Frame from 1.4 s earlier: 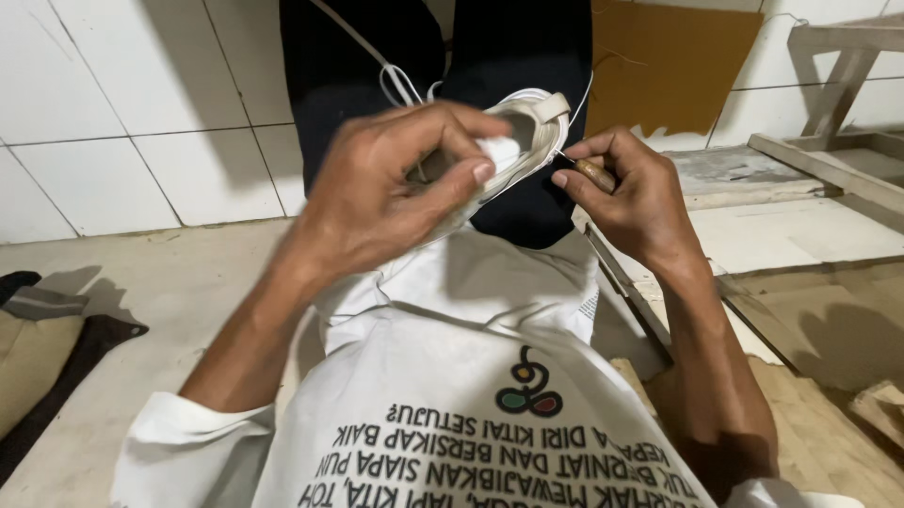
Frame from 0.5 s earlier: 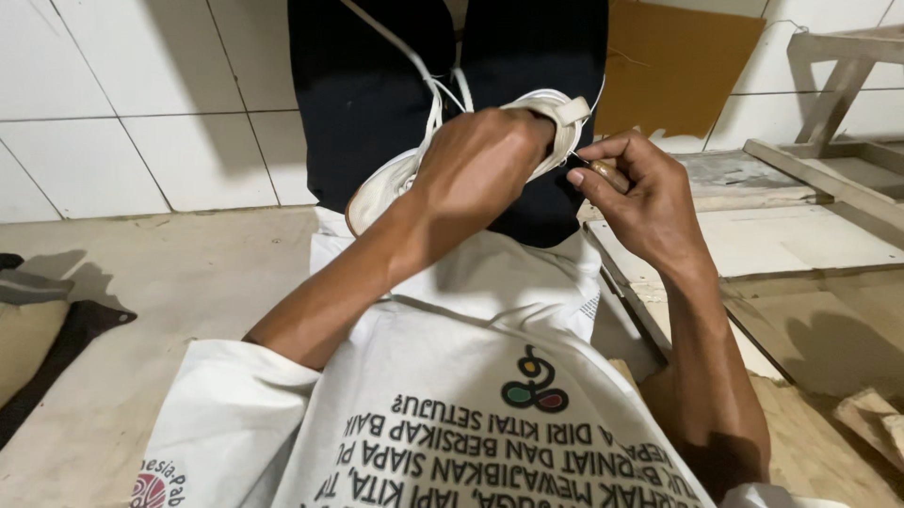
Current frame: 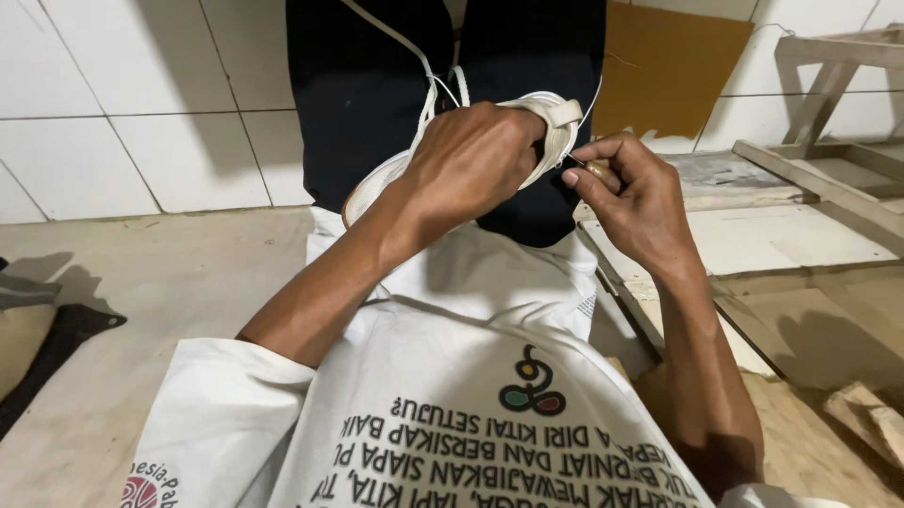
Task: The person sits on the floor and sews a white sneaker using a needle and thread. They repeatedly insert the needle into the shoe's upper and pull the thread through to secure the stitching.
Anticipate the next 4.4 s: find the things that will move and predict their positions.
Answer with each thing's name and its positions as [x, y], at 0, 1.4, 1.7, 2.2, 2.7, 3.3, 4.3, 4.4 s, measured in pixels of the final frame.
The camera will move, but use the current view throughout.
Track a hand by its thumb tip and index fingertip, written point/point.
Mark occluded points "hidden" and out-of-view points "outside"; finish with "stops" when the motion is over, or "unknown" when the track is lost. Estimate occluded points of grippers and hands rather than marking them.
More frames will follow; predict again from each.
white sneaker: [473, 161] [479, 154] [480, 153] [483, 157] [504, 166] [511, 162] [348, 82] [334, 78]
wooden-handled stitching awl: [597, 172] [608, 161] [600, 166] [591, 164] [655, 155] [654, 165] [558, 105] [534, 103]
white sewing thread: [592, 102] [586, 145] [586, 146] [577, 145] [616, 147] [601, 149] [531, 103] [512, 96]
left hand: [529, 146]/[517, 156] [534, 136]/[528, 146] [511, 135]/[513, 148] [522, 136]/[517, 140] [538, 134]/[523, 149] [524, 134]/[521, 140] [447, 112]/[456, 127] [428, 116]/[438, 132]
right hand: [574, 177]/[580, 154] [570, 155]/[596, 105] [563, 159]/[589, 108] [563, 167]/[582, 98] [644, 154]/[634, 120] [655, 162]/[647, 147] [527, 115]/[533, 96] [497, 108]/[498, 91]

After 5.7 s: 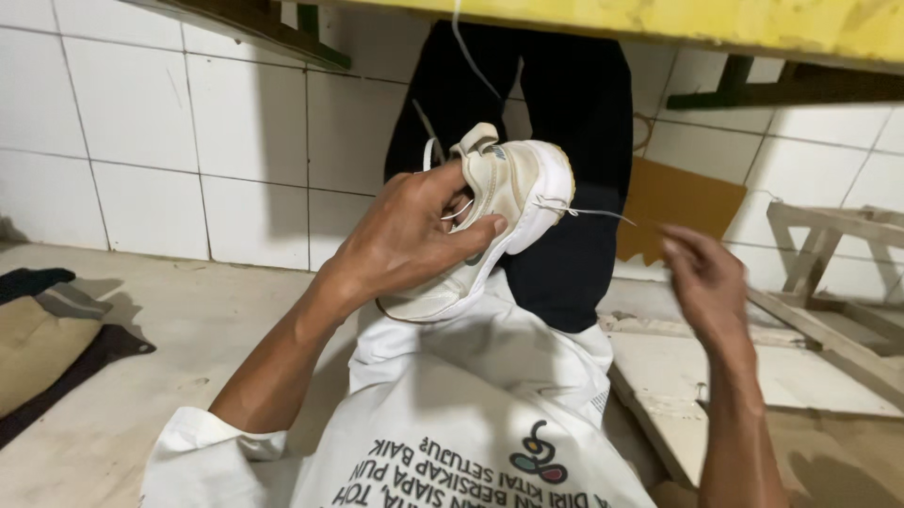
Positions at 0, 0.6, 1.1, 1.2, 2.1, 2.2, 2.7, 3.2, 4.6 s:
white sneaker: [494, 226] [540, 240] [516, 259] [517, 260] [491, 269] [491, 269] [491, 272] [522, 271] [552, 261]
wooden-handled stitching awl: [848, 335] [729, 240] [614, 219] [613, 219] [584, 234] [584, 233] [575, 243] [628, 250] [652, 242]
white sewing thread: [593, 213] [622, 239] [559, 216] [561, 216] [423, 194] [415, 191] [402, 202] [583, 239] [625, 221]
left hand: [495, 224]/[479, 216] [536, 258]/[531, 235] [523, 271]/[512, 251] [501, 276]/[497, 239] [364, 120]/[367, 132] [338, 109]/[344, 142] [314, 108]/[317, 146] [350, 177]/[342, 160] [562, 226]/[561, 236]
right hand: [668, 247]/[666, 231] [650, 259]/[660, 233] [552, 220]/[566, 211] [557, 215]/[569, 205] [533, 225]/[545, 223] [533, 224]/[547, 222] [529, 231]/[539, 234] [580, 235]/[596, 238] [632, 216]/[634, 221]

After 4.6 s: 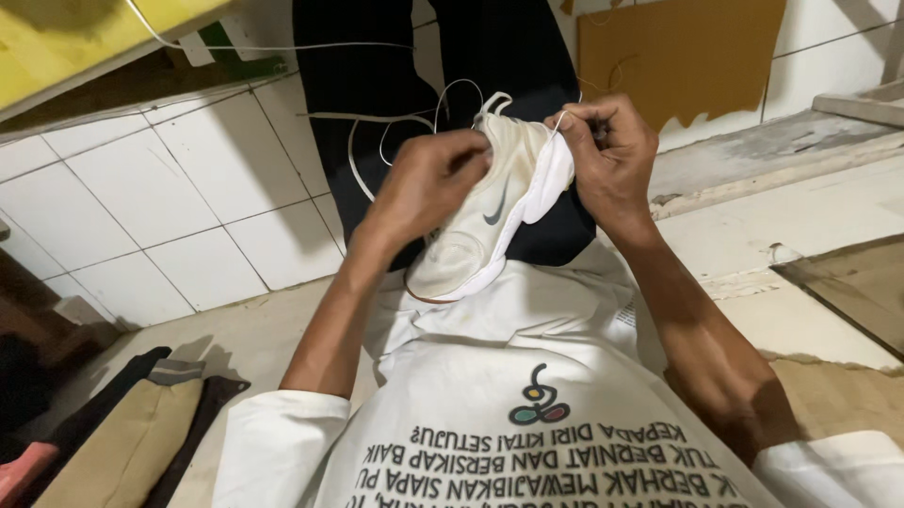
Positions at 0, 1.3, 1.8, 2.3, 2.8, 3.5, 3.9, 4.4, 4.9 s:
white sneaker: [494, 200] [452, 217] [419, 164] [333, 97] [310, 69] [304, 76] [317, 72] [336, 83] [316, 97]
wooden-handled stitching awl: [599, 131] hidden [615, 143] [612, 116] [497, 114] [483, 101] [482, 104] [545, 103] [493, 90]
white sewing thread: [559, 121] [505, 162] [528, 142] [504, 69] [436, 80] [436, 79] [438, 85] [445, 77] [433, 78]
left hand: [488, 159]/[494, 170] [434, 211]/[435, 191] [437, 191]/[428, 165] [356, 116]/[341, 90] [335, 115]/[316, 121] [339, 110]/[320, 126] [345, 122]/[329, 134] [401, 116]/[363, 158] [400, 127]/[374, 142]
right hand: [564, 112]/[570, 116] [507, 149]/[517, 145] [571, 120]/[589, 104] [589, 138]/[598, 88] [484, 126]/[439, 65] [486, 103]/[433, 55] [478, 101]/[411, 54] [496, 119]/[470, 77] [487, 92]/[475, 87]

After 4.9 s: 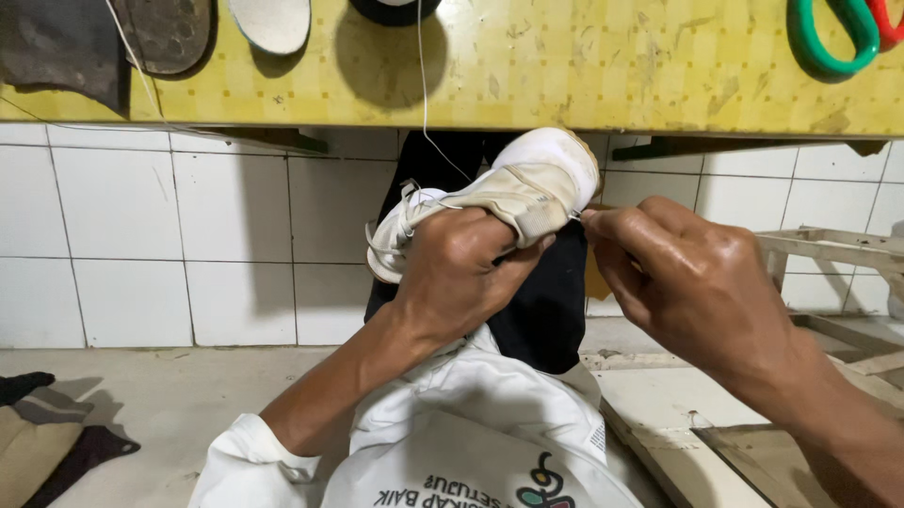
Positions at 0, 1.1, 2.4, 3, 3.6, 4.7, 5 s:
white sneaker: [497, 200] [469, 308] [479, 327] [458, 359] [463, 336] [470, 280] [469, 279]
wooden-handled stitching awl: [607, 234] [583, 326] [556, 352] [540, 385] [562, 353] hidden hidden
white sewing thread: [576, 216] [575, 262] [568, 297] [586, 326] [445, 134] [445, 134] [446, 161]
left hand: [547, 236]/[524, 239] [538, 335]/[520, 309] [472, 324]/[468, 332] [453, 388]/[478, 361] [472, 335]/[458, 336] [522, 272]/[524, 276] [527, 267]/[529, 265]
right hand: [602, 234]/[597, 229] [560, 324]/[559, 315] [529, 351]/[530, 341] [515, 383]/[517, 375] [531, 347]/[532, 343] [549, 287]/[559, 282] [554, 276]/[557, 271]

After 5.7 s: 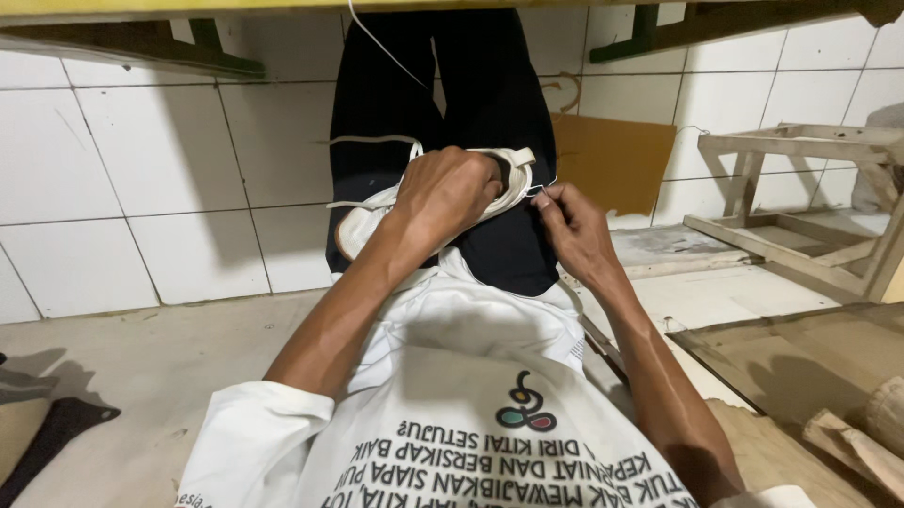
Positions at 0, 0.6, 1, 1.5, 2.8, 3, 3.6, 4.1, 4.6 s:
white sneaker: [438, 202] [438, 205] [449, 198] [443, 202] [449, 187] [381, 189] [405, 201] [475, 236] [428, 255]
wooden-handled stitching awl: [554, 205] [539, 203] [596, 200] [583, 213] hidden hidden [515, 197] [611, 189] [514, 205]
white sewing thread: [535, 189] [529, 186] [563, 178] [550, 183] [626, 161] [588, 165] [480, 202] [539, 244] [445, 226]
left hand: [488, 187]/[490, 187] [481, 184]/[486, 186] [491, 178]/[495, 178] [486, 180]/[491, 177] [432, 169]/[440, 172] [352, 176]/[349, 193] [365, 209]/[368, 218] [438, 237]/[448, 241] [363, 222]/[380, 204]
right hand: [542, 199]/[536, 201] [538, 194]/[523, 205] [598, 184]/[587, 195] [579, 215]/[574, 207] [775, 161]/[784, 180] [775, 258]/[778, 261] [520, 180]/[494, 177] [544, 201]/[550, 186] [471, 206]/[483, 207]

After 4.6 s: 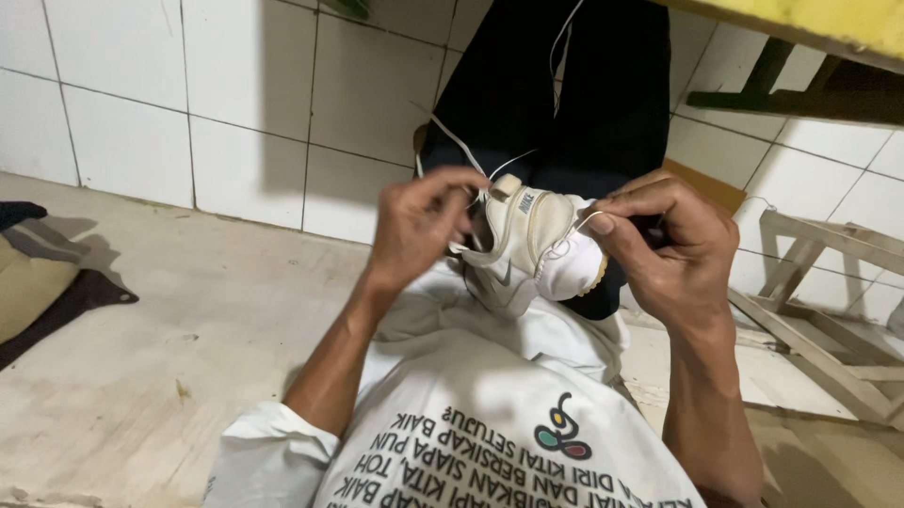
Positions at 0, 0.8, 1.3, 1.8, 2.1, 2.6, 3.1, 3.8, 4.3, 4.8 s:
white sneaker: [530, 247] [519, 261] [527, 255] [555, 246] [613, 232] [473, 179] [488, 187] [488, 190] [493, 187] [570, 180]
wooden-handled stitching awl: [643, 226] [629, 268] [636, 266] [687, 244] [730, 243] [625, 270] [582, 244] [563, 237] [563, 224] [633, 226]
white sewing thread: [579, 226] [565, 258] [563, 252] [621, 238] [672, 232] [591, 182] [608, 169] stops
left hand: [460, 192]/[483, 180] [453, 81]/[462, 112] [449, 97]/[449, 122] [488, 191]/[498, 181] [602, 242]/[601, 213] [491, 193]/[475, 195] [488, 185]/[477, 203] [490, 187]/[479, 206] [498, 181]/[480, 203] [574, 178]/[528, 186]
right hand: [594, 212]/[606, 217] [580, 250]/[596, 252] [588, 247]/[604, 247] [648, 228]/[658, 227] [690, 224]/[700, 226] [603, 252]/[617, 240] [566, 246]/[569, 216] [537, 227]/[530, 198] [534, 221]/[543, 193] [601, 208]/[618, 202]

